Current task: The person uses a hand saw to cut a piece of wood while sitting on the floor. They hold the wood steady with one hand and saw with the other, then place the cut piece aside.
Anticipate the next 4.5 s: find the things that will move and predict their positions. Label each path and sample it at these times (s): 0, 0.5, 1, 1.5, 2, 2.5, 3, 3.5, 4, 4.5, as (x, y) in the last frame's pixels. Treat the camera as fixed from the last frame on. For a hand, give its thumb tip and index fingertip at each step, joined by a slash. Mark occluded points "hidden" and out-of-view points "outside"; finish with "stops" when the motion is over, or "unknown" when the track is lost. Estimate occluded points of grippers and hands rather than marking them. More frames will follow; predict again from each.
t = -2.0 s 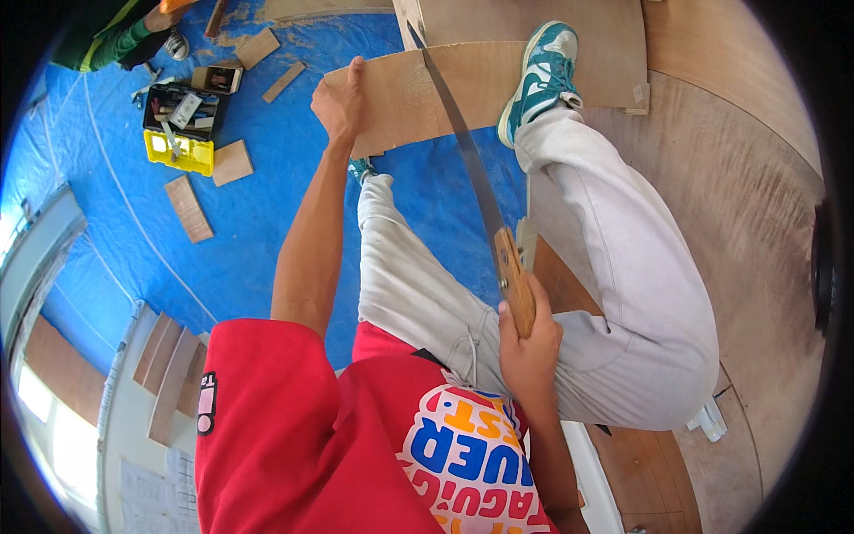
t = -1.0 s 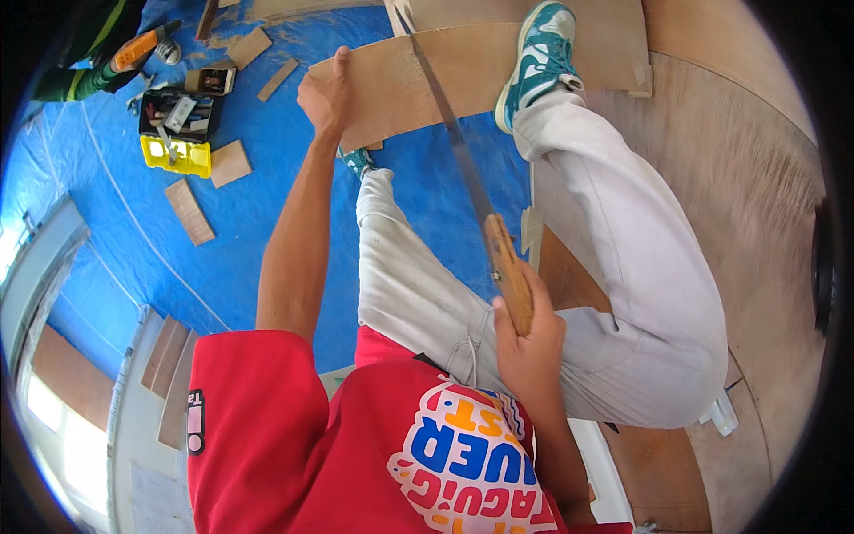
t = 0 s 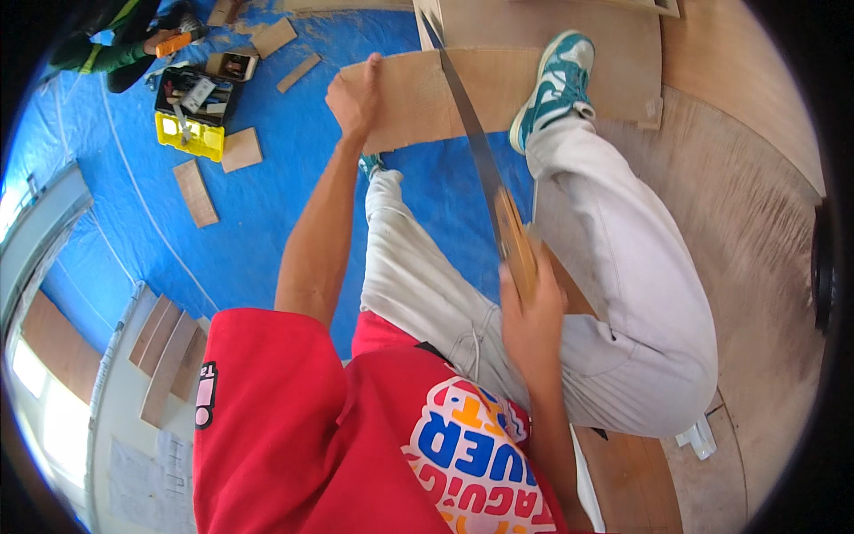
hand saw with wooden handle: (487, 168) (490, 190) (455, 74) (458, 93) (496, 206) (461, 104) (448, 56) (483, 161) (492, 196) (450, 70)
right hand: (504, 268)/(522, 233) (504, 291)/(521, 258) (464, 120)/(476, 105) (467, 150)/(478, 132) (510, 316)/(529, 280) (475, 172)/(488, 147) (446, 82)/(460, 73) (498, 248)/(516, 219) (506, 293)/(524, 260) (453, 102)/(463, 87)

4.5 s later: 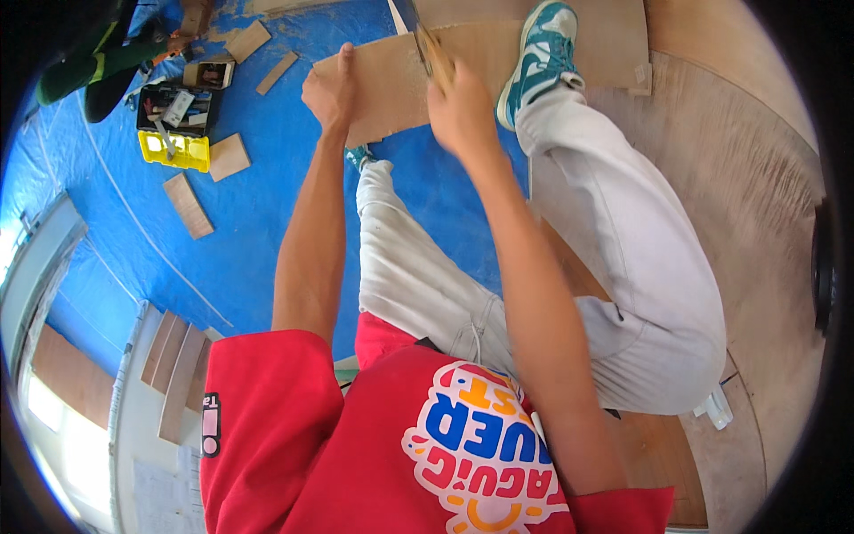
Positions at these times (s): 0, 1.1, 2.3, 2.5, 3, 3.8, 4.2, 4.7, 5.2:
hand saw with wooden handle: (427, 51) (487, 173) (481, 190) (455, 121) (487, 203) (484, 192) (438, 83) (431, 64) (480, 175)
right hand: (434, 83)/(443, 67) (516, 279)/(530, 241) (502, 275)/(518, 236) (478, 204)/(492, 172) (501, 285)/(517, 252) (508, 299)/(523, 265) (455, 147)/(468, 121) (441, 103)/(452, 88) (500, 267)/(515, 232)

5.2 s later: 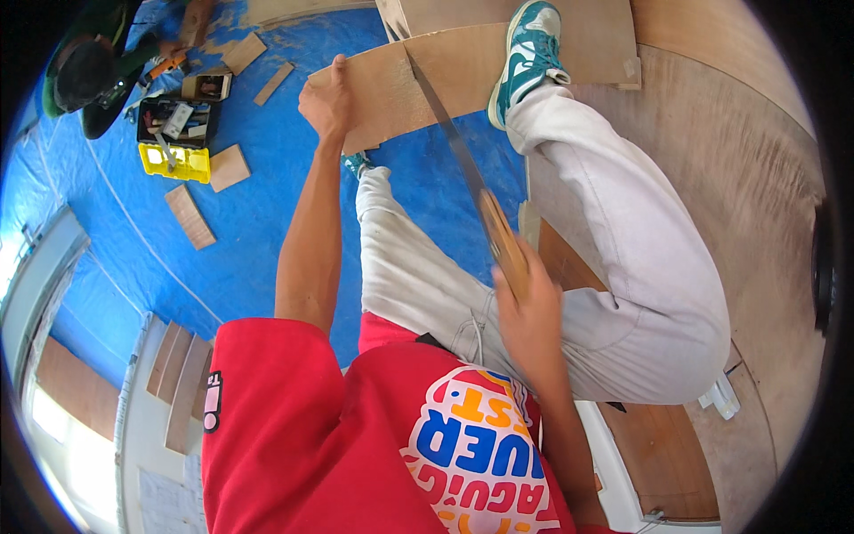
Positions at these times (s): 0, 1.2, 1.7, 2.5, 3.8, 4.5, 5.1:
hand saw with wooden handle: (471, 174) (466, 158) (422, 65) (429, 93) (420, 63) (418, 66) (420, 74)
right hand: (494, 261)/(507, 227) (490, 240)/(505, 205) (431, 108)/(444, 95) (454, 159)/(464, 134) (427, 99)/(438, 92) (429, 102)/(440, 87) (433, 119)/(444, 103)

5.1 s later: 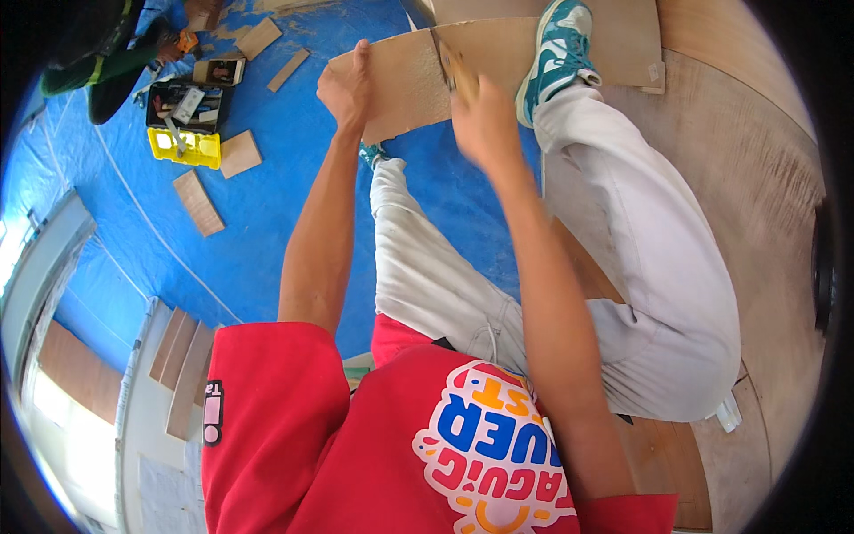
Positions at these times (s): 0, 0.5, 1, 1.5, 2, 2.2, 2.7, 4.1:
hand saw with wooden handle: (448, 64) (509, 208) (471, 106) (450, 63) (484, 147) (447, 60) (477, 137) (481, 143)
right hand: (460, 112)/(472, 96) (528, 292)/(544, 257) (486, 158)/(495, 136) (459, 102)/(472, 89) (506, 216)/(519, 185) (457, 92)/(472, 85) (501, 206)/(514, 176) (500, 209)/(513, 179)

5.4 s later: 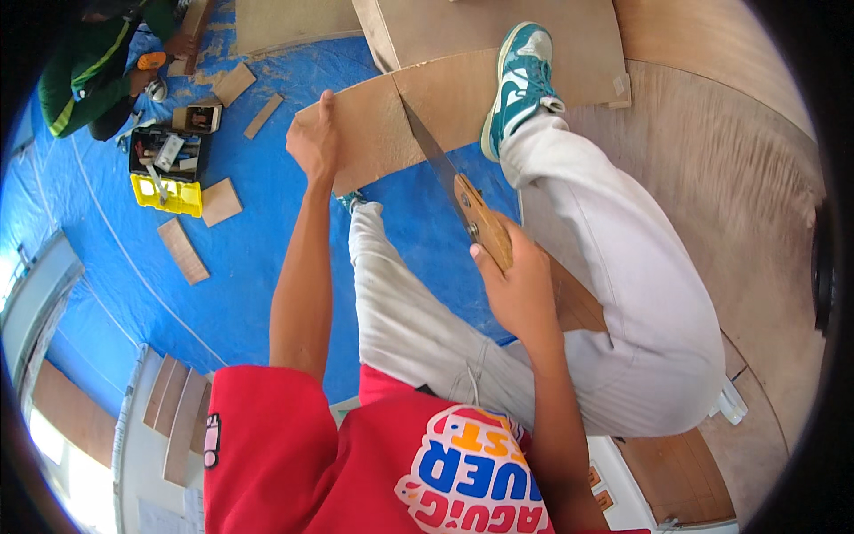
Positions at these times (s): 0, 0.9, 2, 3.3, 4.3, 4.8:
hand saw with wooden handle: (455, 184) (447, 188) (479, 219) (471, 230) (422, 123) (442, 182)
right hand: (481, 250)/(493, 219) (472, 271)/(484, 227) (507, 285)/(522, 251) (496, 299)/(511, 267) (431, 154)/(443, 135) (466, 243)/(479, 214)

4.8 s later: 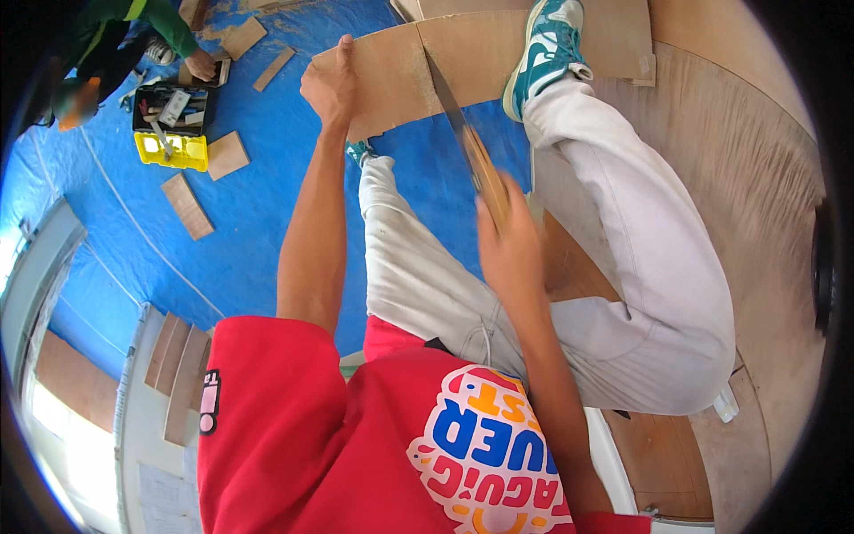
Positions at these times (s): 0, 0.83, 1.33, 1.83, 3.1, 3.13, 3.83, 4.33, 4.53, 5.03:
hand saw with wooden handle: (464, 133) (450, 94) (443, 83) (445, 85) (483, 178) (494, 200) (477, 161) (495, 188) (453, 100) (452, 98)
right hand: (485, 197)/(500, 169) (467, 152)/(482, 128) (459, 135)/(473, 109) (459, 140)/(470, 118) (492, 220)/(504, 190) (506, 259)/(521, 226) (488, 221)/(500, 191) (503, 245)/(520, 212) (462, 140)/(477, 116) (465, 147)/(478, 123)

